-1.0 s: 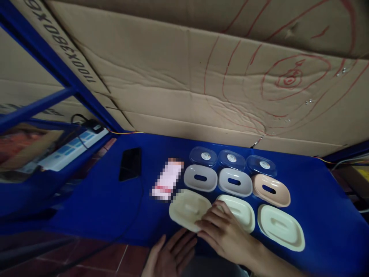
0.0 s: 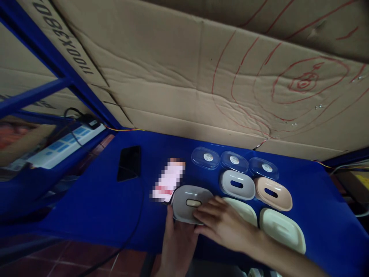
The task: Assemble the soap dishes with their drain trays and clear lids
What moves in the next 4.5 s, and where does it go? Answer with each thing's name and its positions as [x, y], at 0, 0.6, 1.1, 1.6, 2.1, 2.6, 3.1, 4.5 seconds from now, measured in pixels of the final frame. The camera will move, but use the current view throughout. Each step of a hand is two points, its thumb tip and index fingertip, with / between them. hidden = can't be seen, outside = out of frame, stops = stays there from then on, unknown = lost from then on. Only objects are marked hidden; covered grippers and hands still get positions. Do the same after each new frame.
cream soap dish base: [241, 213] [241, 213] [241, 213] [241, 213] [237, 212] [214, 210] hidden hidden
gray drain tray: [193, 204] [196, 197] [200, 197] [203, 159] [205, 157] stops
gray drain tray: [237, 185] [237, 185] [237, 185] [237, 185] [237, 185] [236, 182] [218, 203] [225, 204]
clear lid with sticker: [205, 158] [197, 190] [202, 195] [204, 158] [206, 155] stops
clear lid with sticker: [234, 162] [234, 162] [234, 162] [234, 162] [234, 162] [234, 162] [234, 162] [226, 201]
left hand: [178, 209]/[188, 199] [190, 207]/[199, 195] [181, 196]/[197, 184] [190, 189]/[204, 182] [190, 208]/[201, 199] [216, 226]/[221, 215] [202, 199]/[214, 196] [205, 195]/[219, 192]
right hand: [197, 221]/[193, 210] [206, 204]/[201, 177] [212, 216]/[200, 193] [205, 165]/[203, 152] [233, 234]/[226, 225] [234, 194]/[229, 183] [224, 226]/[210, 214] [231, 232]/[228, 192]

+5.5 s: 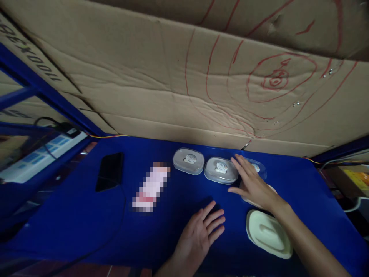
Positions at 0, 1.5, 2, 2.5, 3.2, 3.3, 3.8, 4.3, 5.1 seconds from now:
peach drain tray: [262, 197] [217, 214] [215, 217] [220, 217] [220, 223] [219, 223] [224, 226] [239, 214] [255, 181]
clear lid with sticker: [256, 168] [256, 168] [254, 167] [222, 219] [222, 225] [222, 225] [228, 228] [241, 214] [256, 179]
left hand: [200, 210]/[215, 202] [199, 204]/[217, 206] [195, 204]/[204, 200] [202, 200]/[220, 200] [204, 203]/[223, 204] [204, 204]/[221, 204] [208, 207]/[223, 207] [207, 209]/[217, 202] [163, 202]/[179, 192]
right hand: [230, 190]/[232, 162] [220, 243]/[205, 228] [254, 176]/[256, 158] [226, 244]/[225, 206] [225, 252]/[219, 218] [226, 251]/[221, 216] [231, 255]/[225, 217] [243, 231]/[239, 204] [187, 181]/[184, 151]

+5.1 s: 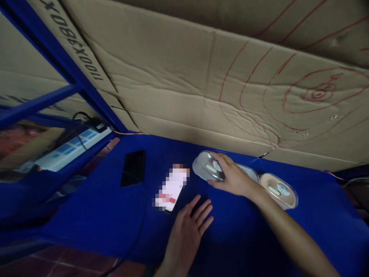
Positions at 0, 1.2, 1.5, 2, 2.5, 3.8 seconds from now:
cream soap dish base: hidden [188, 236] [184, 258] [195, 232] [192, 223] [192, 223]
gray drain tray: [208, 168] [203, 211] [203, 191] stops
gray drain tray: [248, 174] [248, 174] [248, 174] [248, 174] [241, 175] [247, 203]
left hand: [186, 203]/[200, 194] [175, 216]/[187, 206] [166, 239]/[182, 226] [145, 243]/[159, 227] [196, 241]/[203, 240] unknown
right hand: [210, 185]/[209, 155] [206, 235]/[202, 197] [203, 212]/[201, 183] [204, 265]/[191, 229] [245, 188]/[240, 160] [247, 223]/[246, 189]

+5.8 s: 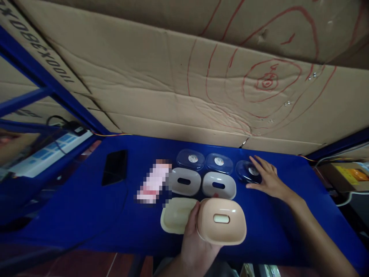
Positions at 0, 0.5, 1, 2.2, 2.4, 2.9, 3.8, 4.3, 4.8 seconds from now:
cream soap dish base: [179, 215] [179, 215] [179, 215] [179, 215] [178, 218] [166, 226] hidden hidden hidden
cream soap dish base: hidden [210, 218] [220, 227] [262, 223] stops
gray drain tray: [184, 182] [184, 182] [184, 182] [184, 182] [184, 182] [183, 179] [173, 205] [178, 204] [177, 209]
peach drain tray: hidden [233, 227] [253, 194] [252, 190] stops
clear lid with sticker: [190, 159] [190, 159] [190, 159] [190, 159] [190, 159] [190, 159] [183, 173] [182, 203] [184, 212]
right hand: [245, 188]/[248, 160] [239, 256]/[236, 204] [254, 208]/[255, 180] [230, 242]/[224, 218] [186, 244]/[180, 234] [181, 196]/[177, 186] [185, 190]/[181, 165] [189, 225]/[178, 194] [195, 225]/[181, 203]

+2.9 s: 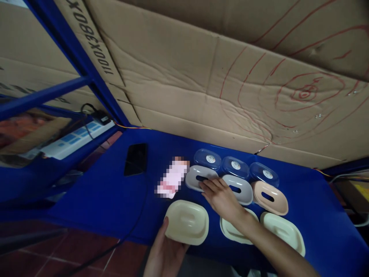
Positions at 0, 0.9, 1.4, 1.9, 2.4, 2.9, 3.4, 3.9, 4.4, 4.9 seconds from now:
cream soap dish base: [238, 227] [238, 227] [238, 227] [238, 227] [238, 227] [238, 227] [235, 220] [211, 219] hidden hidden
gray drain tray: [202, 178] [193, 202] [198, 202] [201, 206] [214, 219] [205, 159] [208, 161] stops
gray drain tray: [237, 189] [237, 189] [237, 189] [237, 189] [237, 189] [237, 189] [237, 189] [234, 186] [218, 204] [219, 205]
clear lid with sticker: [208, 159] [204, 172] [202, 202] [207, 211] [222, 229] [206, 158] stops
left hand: [174, 220]/[181, 206] [176, 199]/[186, 189] [178, 198]/[192, 189] [182, 205]/[202, 194] [194, 221]/[210, 204] [186, 193]/[198, 181] [190, 201]/[199, 193] [193, 213]/[205, 204] [202, 200]/[213, 195] [202, 200]/[215, 199]
right hand: [202, 194]/[197, 185] [206, 189]/[203, 164] [210, 224]/[201, 192] [218, 224]/[208, 201] [233, 240]/[220, 222] [207, 173]/[208, 151] [233, 231]/[228, 218] [229, 210]/[224, 192] [224, 222]/[211, 209] [228, 222]/[211, 210]

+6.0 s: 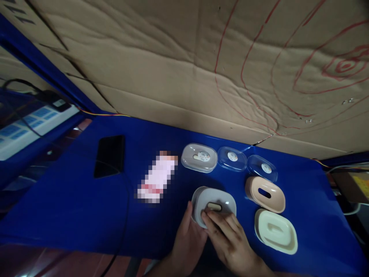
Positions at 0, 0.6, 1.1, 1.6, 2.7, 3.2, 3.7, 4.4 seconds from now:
cream soap dish base: [276, 231] [276, 231] [276, 231] [276, 231] [271, 234] [213, 215] hidden hidden
gray drain tray: [214, 207] [209, 205] [215, 206] [218, 204] [235, 165] stops
peach drain tray: [265, 194] [265, 194] [265, 194] [265, 194] [265, 194] [268, 192] [225, 215] [222, 218]
clear lid with sticker: [232, 158] [238, 159] [218, 206] [220, 204] [236, 164] stops
left hand: [193, 203]/[208, 199] [189, 211]/[200, 198] [197, 198]/[206, 191] [199, 195]/[211, 190] [217, 220]/[226, 210] [198, 204]/[207, 199] unknown
right hand: [214, 230]/[202, 215] [231, 173]/[236, 150] [218, 224]/[217, 192] [218, 228]/[220, 191] [262, 262]/[252, 248] [259, 207]/[257, 192] [228, 237]/[211, 222] [244, 211]/[241, 195]

